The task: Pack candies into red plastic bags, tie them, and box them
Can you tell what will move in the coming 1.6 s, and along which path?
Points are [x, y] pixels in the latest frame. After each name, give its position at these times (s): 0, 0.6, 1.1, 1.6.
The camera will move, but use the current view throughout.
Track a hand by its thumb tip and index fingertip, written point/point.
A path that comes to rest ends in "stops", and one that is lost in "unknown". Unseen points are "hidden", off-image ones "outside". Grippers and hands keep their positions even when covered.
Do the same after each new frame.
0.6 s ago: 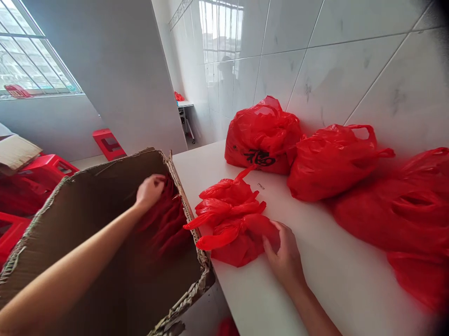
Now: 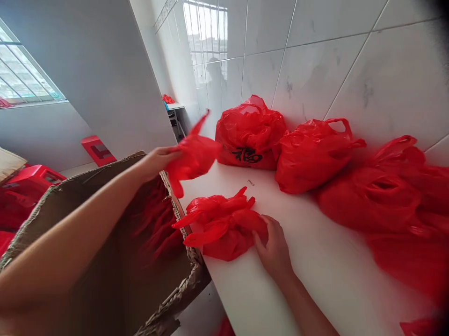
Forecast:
small tied red bag: [214, 208] [214, 208] [214, 208] [214, 199]
right hand: [256, 231]/[259, 217] [255, 231]/[258, 217] [256, 231]/[257, 217] [243, 246]/[235, 234]

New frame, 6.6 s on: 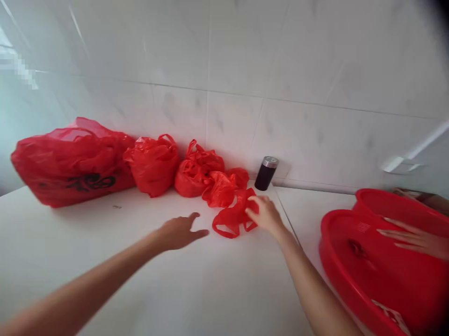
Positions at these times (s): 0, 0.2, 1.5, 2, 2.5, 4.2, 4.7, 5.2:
red plastic bag: [236, 215] [246, 214] hidden [219, 297] [223, 296] hidden [245, 275] [223, 253]
red plastic colander: [382, 275] [382, 275] [306, 211] [281, 208] [370, 187] [373, 203] stops
handful of wrapped candies: [389, 315] [389, 315] [389, 315] [389, 315] [389, 315] [252, 236] [299, 195] [236, 256]
left hand: [205, 230]/[199, 216] [239, 220]/[236, 215] unknown
right hand: [248, 208]/[248, 199] [258, 221]/[253, 213] [321, 251]/[314, 247] [315, 240]/[306, 227] [374, 223]/[379, 213] [234, 239]/[231, 237] [292, 176]/[292, 182] [246, 255]/[237, 239]

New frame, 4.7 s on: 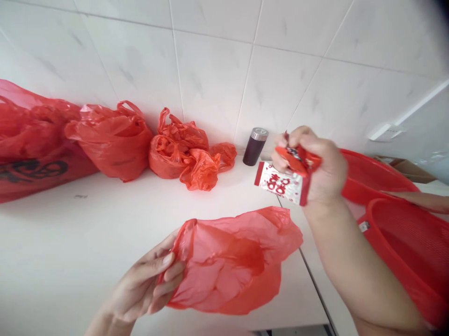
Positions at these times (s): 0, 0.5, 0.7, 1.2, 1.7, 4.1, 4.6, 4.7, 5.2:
red plastic bag: [228, 261] [206, 241] [215, 237] [240, 221] [217, 243] [56, 235] stops
red plastic bag: [224, 155] [224, 155] [224, 155] [224, 155] [224, 155] [255, 172] [265, 220] [274, 231] [247, 246]
red plastic colander: [410, 257] [410, 257] [410, 257] [410, 257] [410, 257] [410, 257] [410, 257] [410, 257] [339, 218]
handful of wrapped candies: [289, 173] [223, 236] [225, 236] hidden hidden hidden hidden hidden hidden
left hand: [172, 254]/[188, 233] [166, 241]/[175, 226] [173, 250]/[176, 227] [129, 180]/[148, 181] unknown
right hand: [284, 151]/[283, 158] [230, 239]/[221, 223] [252, 242]/[255, 230] [305, 168]/[294, 168] [224, 187]/[210, 185] [268, 183]/[264, 177] [288, 245]/[275, 238] [308, 272]/[292, 263] [377, 256]/[368, 258]

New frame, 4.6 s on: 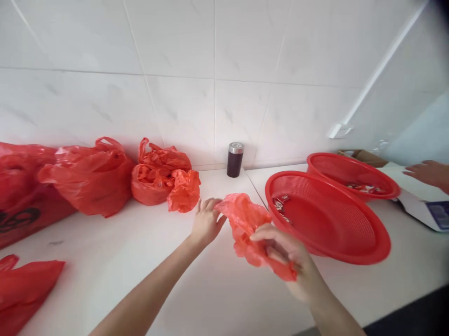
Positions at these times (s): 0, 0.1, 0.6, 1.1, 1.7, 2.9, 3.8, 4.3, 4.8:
red plastic bag: [251, 229] [262, 238] [236, 258] [219, 287] [216, 292] [217, 306] [235, 295] [208, 278] [212, 265]
red plastic colander: [326, 217] [326, 217] [319, 212] [270, 184] [321, 198] [322, 213] stops
handful of wrapped candies: [281, 207] [281, 207] [280, 206] [256, 203] [229, 219] [229, 219] [224, 255] [217, 259] hidden
left hand: [223, 213]/[226, 210] [220, 215]/[222, 220] [200, 252]/[198, 257] [189, 270]/[195, 253] [182, 273]/[189, 259] [156, 291]/[168, 273] [170, 267]/[178, 240] [163, 273]/[156, 248] [92, 242]/[97, 238]
right hand: [265, 247]/[253, 243] [288, 270]/[273, 265] [354, 242]/[349, 245] [313, 221]/[320, 200] [338, 237]/[344, 227] [235, 221]/[239, 201] [219, 255]/[212, 251] [256, 306]/[237, 259] [282, 202]/[267, 200]

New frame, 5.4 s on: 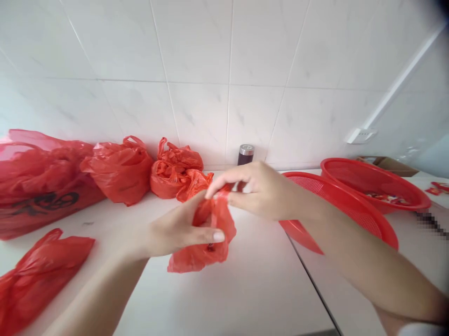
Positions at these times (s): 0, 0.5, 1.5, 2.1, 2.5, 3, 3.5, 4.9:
red plastic bag: [203, 241] [205, 243] [211, 242] [215, 243] [215, 236] [207, 238] [207, 237] [59, 269]
left hand: [217, 233]/[221, 209] [202, 194]/[209, 210] [172, 237]/[176, 248] [199, 218]/[201, 225] [195, 220]/[195, 223] [162, 240]/[165, 250] [197, 232]/[200, 231] [122, 233]/[118, 211]
right hand: [223, 193]/[208, 200] [223, 222]/[220, 224] [238, 213]/[241, 223] [225, 222]/[226, 225] [233, 218]/[232, 221] [236, 210]/[237, 215] [241, 213]/[241, 210] [206, 186]/[207, 177]

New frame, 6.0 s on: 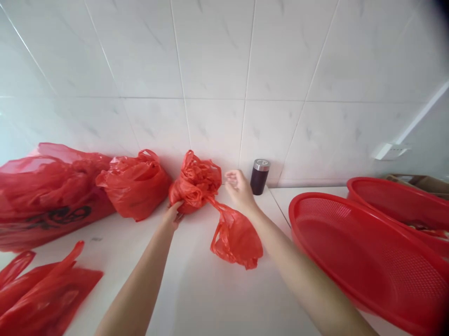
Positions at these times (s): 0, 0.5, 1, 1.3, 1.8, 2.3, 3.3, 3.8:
red plastic bag: [237, 239] [237, 239] [237, 239] [237, 239] [274, 318] [303, 292] outside [248, 306]
stuffed red plastic bag: [187, 193] [190, 216] [179, 193] stops
bunch of crumpled red bags: [202, 175] [206, 193] [225, 187] [226, 188] [225, 191] stops
left hand: [183, 199]/[182, 199] [188, 205]/[185, 201] [182, 197]/[161, 187] [211, 227]/[212, 221] [239, 231]/[246, 224] [272, 305]/[271, 243] [233, 287]/[238, 296] [203, 267]/[204, 273]
right hand: [228, 183]/[226, 175] [197, 206]/[198, 198] [230, 193]/[239, 179] [242, 209]/[247, 196] [273, 282]/[258, 256] [278, 252]/[278, 235] [260, 298]/[245, 296] [251, 275]/[241, 262]

